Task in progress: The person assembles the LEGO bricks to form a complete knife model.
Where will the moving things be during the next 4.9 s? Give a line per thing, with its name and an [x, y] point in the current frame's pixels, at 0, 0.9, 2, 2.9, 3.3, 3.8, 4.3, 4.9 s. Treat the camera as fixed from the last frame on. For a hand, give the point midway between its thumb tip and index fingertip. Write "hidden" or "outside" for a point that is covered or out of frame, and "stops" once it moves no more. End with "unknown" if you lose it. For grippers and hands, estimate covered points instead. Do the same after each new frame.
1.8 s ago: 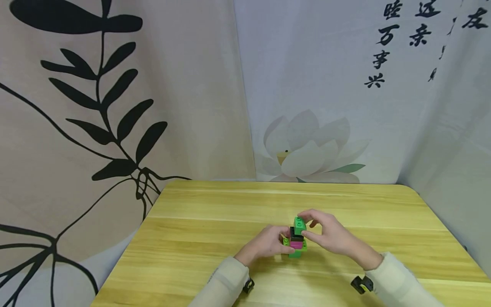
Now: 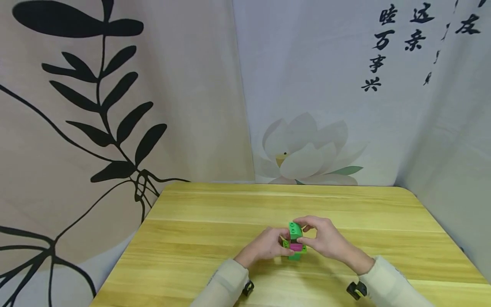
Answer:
green curved LEGO brick: [295, 230] [297, 230] [297, 230] [297, 231] [296, 231] [297, 220] [294, 214] [289, 213]
black, magenta, lime and green LEGO stack: [295, 247] [296, 247] [296, 248] [295, 248] [296, 249] [296, 245] [295, 239] [292, 237]
left hand: [290, 248] [290, 249] [291, 249] [290, 249] [289, 249] [290, 241] [288, 233] [289, 237]

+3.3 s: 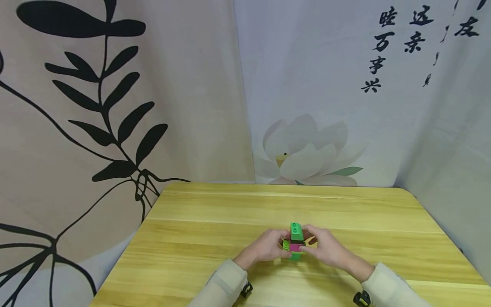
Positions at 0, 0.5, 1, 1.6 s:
green curved LEGO brick: [296, 231] [296, 221] [294, 214] [289, 213]
black, magenta, lime and green LEGO stack: [295, 249] [296, 245] [294, 239] [292, 237]
left hand: [288, 249] [289, 241] [288, 233] [289, 237]

